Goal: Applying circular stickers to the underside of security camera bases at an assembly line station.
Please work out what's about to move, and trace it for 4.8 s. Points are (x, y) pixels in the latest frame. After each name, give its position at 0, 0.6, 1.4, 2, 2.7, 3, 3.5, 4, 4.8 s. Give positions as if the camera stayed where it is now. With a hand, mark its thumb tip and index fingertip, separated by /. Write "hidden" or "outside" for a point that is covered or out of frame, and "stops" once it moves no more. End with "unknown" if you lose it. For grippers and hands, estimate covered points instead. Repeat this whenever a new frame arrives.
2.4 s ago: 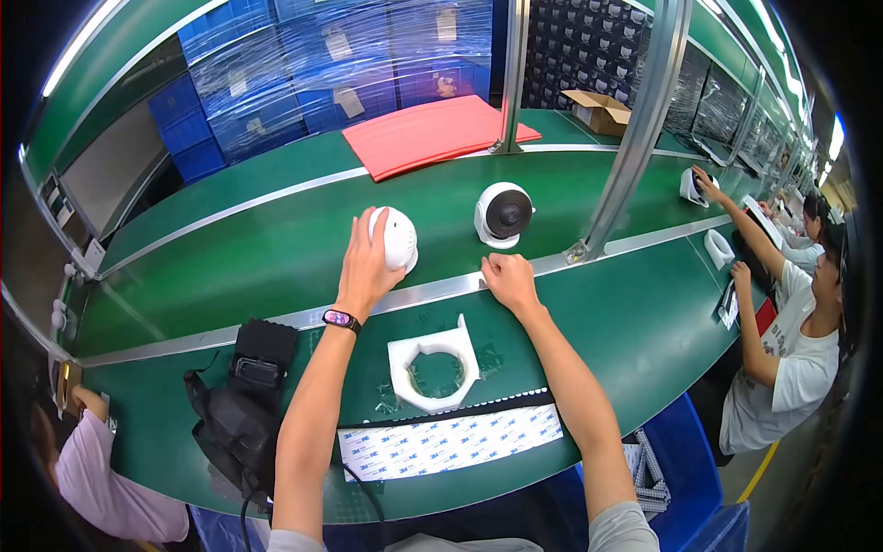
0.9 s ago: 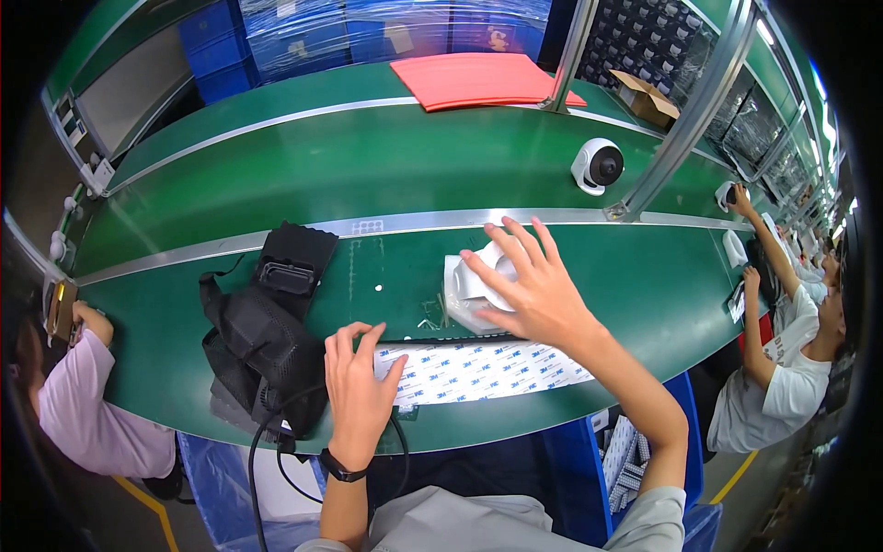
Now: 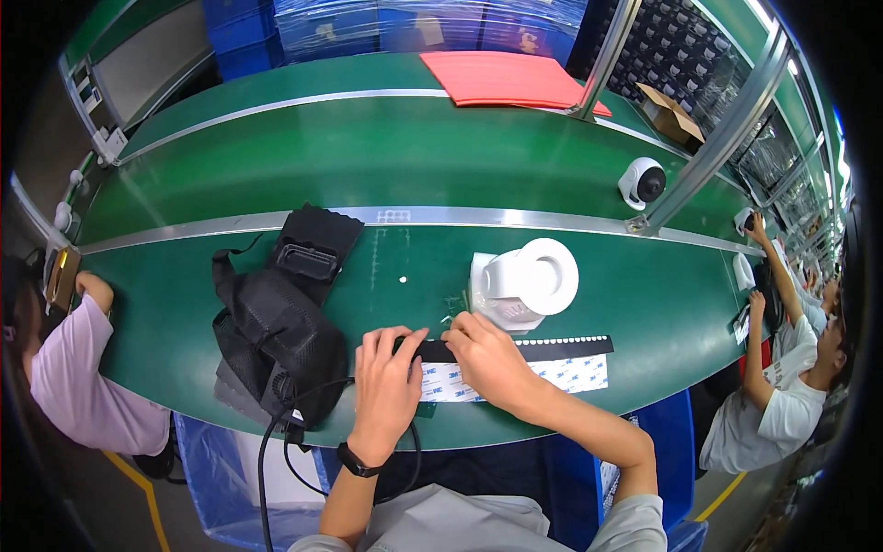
small round black sticker: hidden hidden hidden hidden (528, 240) (524, 241) (545, 226) (559, 261) (560, 264)
left hand: (414, 359)/(417, 334) (424, 361)/(424, 350) (439, 366)/(436, 345) (475, 326)/(465, 281) (526, 274)/(517, 248) (527, 278)/(518, 250) (528, 284)/(517, 257) (527, 258)/(515, 261) (530, 263)/(517, 264)
right hand: (450, 348)/(446, 336) (467, 366)/(459, 356) (464, 364)/(458, 352) (552, 268)/(560, 259) (536, 249)/(537, 240) (533, 252)/(534, 241) (538, 251)/(552, 230) (563, 254)/(563, 263) (563, 257)/(571, 260)

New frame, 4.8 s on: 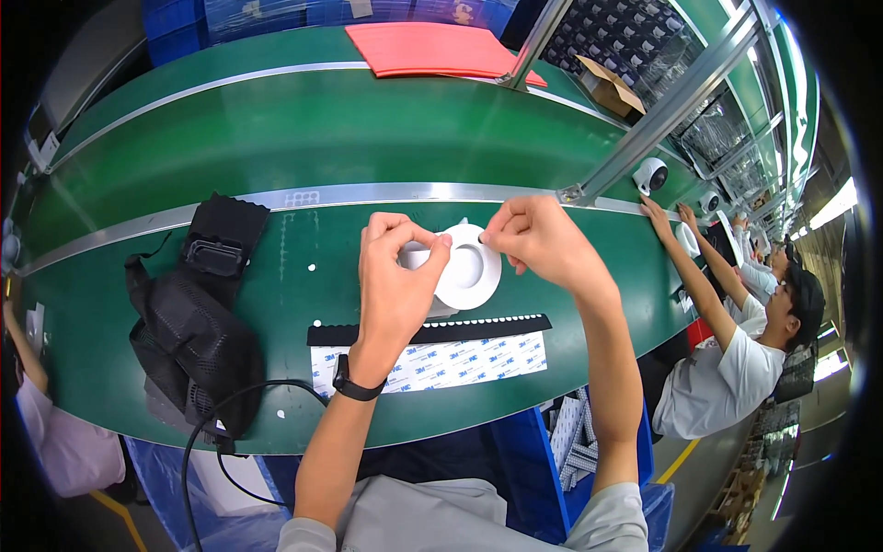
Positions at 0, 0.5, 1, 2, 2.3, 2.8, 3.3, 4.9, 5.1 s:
white dome security camera: (453, 269) (444, 265) (444, 265) (444, 265) (444, 265) (444, 265) (444, 265) (436, 270) (435, 273)
small round black sticker: hidden hidden hidden (449, 306) (461, 292) (458, 294) (459, 295) hidden hidden
small round black sticker: hidden hidden hidden (446, 297) (461, 277) (458, 281) (457, 282) (488, 292) (487, 294)
left hand: (446, 241)/(432, 242) (424, 380)/(387, 310) (435, 414)/(381, 354) (428, 369)/(386, 314) (459, 326)/(446, 310) (456, 309)/(450, 308) (457, 310)/(449, 309) (459, 298)/(453, 329) (459, 301)/(453, 329)
right hand: (484, 232)/(494, 235) (492, 252)/(502, 254) (364, 331)/(360, 323) (456, 310)/(458, 299) (470, 288)/(473, 275) (465, 292)/(468, 280) (465, 294)/(466, 280) (491, 291)/(498, 290) (492, 291)/(499, 290)

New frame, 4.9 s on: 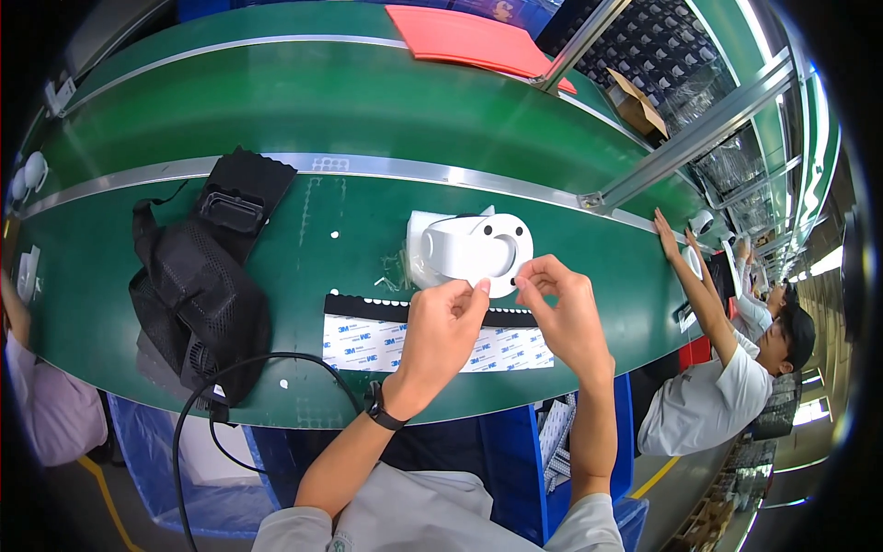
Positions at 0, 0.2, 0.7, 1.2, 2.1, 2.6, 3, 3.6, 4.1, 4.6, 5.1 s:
white dome security camera: (475, 251) (476, 254) (478, 256) (496, 253) (475, 92) (501, 108) (556, 105) stops
left hand: (485, 284)/(474, 314) (485, 287)/(473, 315) (484, 286)/(474, 314) (402, 261)/(450, 281) (420, 209)/(378, 164) (425, 228)/(389, 172) (481, 155)/(499, 93) (497, 18)/(510, 27) outside outside outside/(453, 6)
right hand: (517, 282)/(523, 281) (518, 281)/(525, 281) (523, 269)/(513, 274) (486, 322)/(487, 311) (472, 170)/(479, 80) (482, 144)/(483, 88) (500, 184)/(538, 131) (346, 313)/(357, 296) (347, 320)/(338, 299) (344, 311)/(338, 297) (336, 315)/(345, 293)

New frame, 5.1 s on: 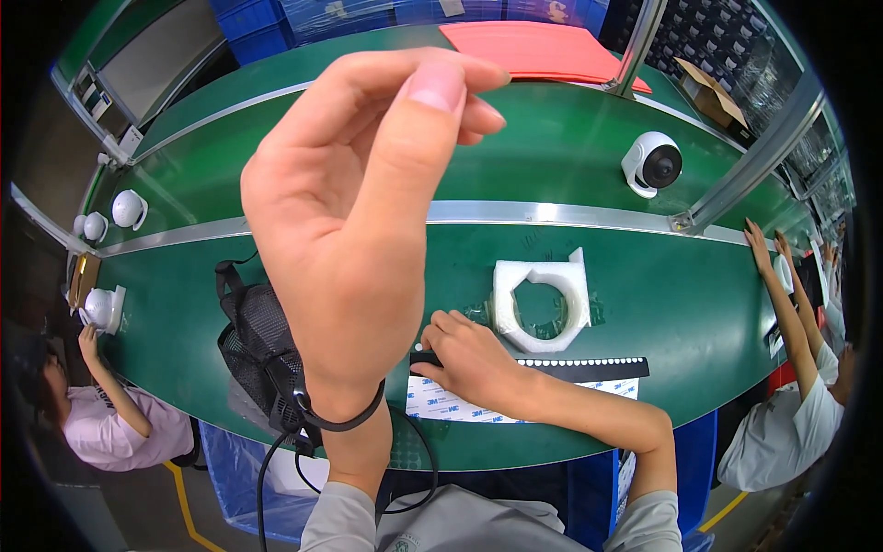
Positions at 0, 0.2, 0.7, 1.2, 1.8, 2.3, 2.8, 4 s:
left hand: (426, 68)/(473, 72) (444, 73)/(482, 78) (444, 75)/(488, 78) (473, 92)/(496, 90) (462, 91)/(493, 90) (497, 98)/(508, 97) (486, 90)/(505, 96) (492, 95)/(506, 103)
right hand: (422, 365)/(430, 344) (418, 381)/(423, 358) (412, 373)/(422, 364) (408, 371)/(420, 367) (412, 379)/(425, 362) (427, 365)/(437, 357) (429, 365)/(444, 361) (533, 332)/(526, 241)

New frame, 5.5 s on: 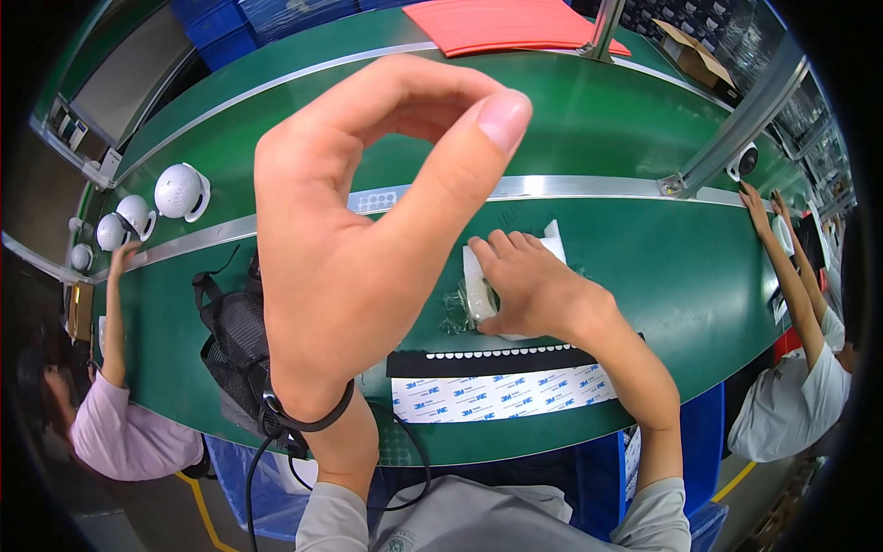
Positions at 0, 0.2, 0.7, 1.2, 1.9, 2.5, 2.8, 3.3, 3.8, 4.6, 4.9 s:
white dome security camera: (181, 192) (181, 192) (181, 192) (181, 192) (181, 192) (181, 192) (181, 192) (181, 192) (181, 192) (325, 125) (341, 121)
right hand: (490, 324)/(479, 244) (497, 324)/(488, 243) (490, 322)/(483, 249) (466, 293)/(485, 295) (469, 322)/(495, 307) (472, 311)/(491, 302) (467, 313)/(498, 303) (465, 313)/(499, 302) stops

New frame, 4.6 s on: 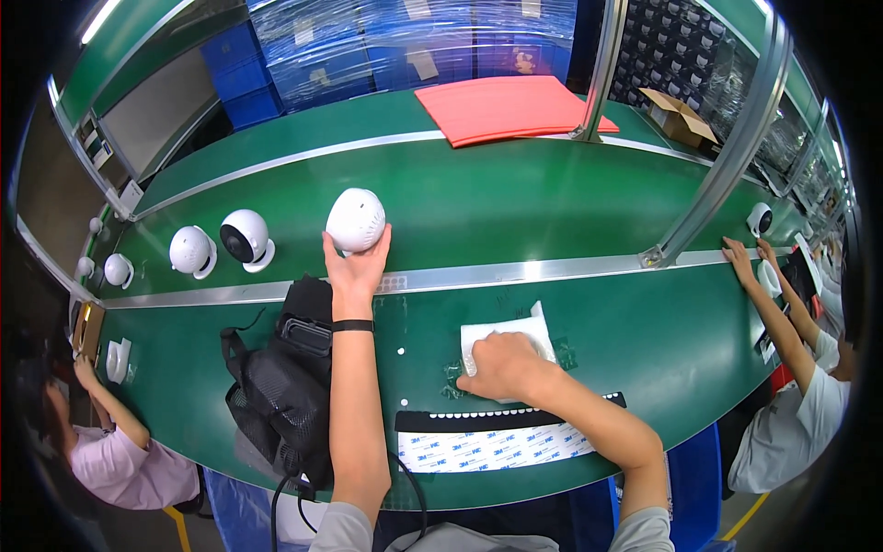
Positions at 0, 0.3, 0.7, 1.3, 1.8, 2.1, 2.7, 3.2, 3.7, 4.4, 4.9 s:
white dome security camera: (356, 221) (369, 217) (387, 217) (432, 188) (528, 213) (546, 231) (502, 356) (507, 354) (528, 351) stops
left hand: (324, 228)/(356, 217) (330, 225)/(367, 215) (348, 222)/(382, 217) (381, 184)/(424, 172) (469, 208)/(536, 204) (475, 205)/(519, 223) (380, 184)/(418, 182) (336, 170)/(383, 163) (297, 180)/(332, 164) (285, 183)/(314, 171) (282, 181)/(314, 167)
right hand: (460, 384)/(488, 370) (461, 384)/(489, 371) (461, 384)/(488, 370) (502, 250)/(511, 226) (589, 202)/(562, 180) (589, 217)/(588, 174) (487, 381)/(487, 334) (487, 388)/(488, 327) (429, 414)/(425, 406) (433, 412)/(431, 407) (429, 429)/(430, 425)

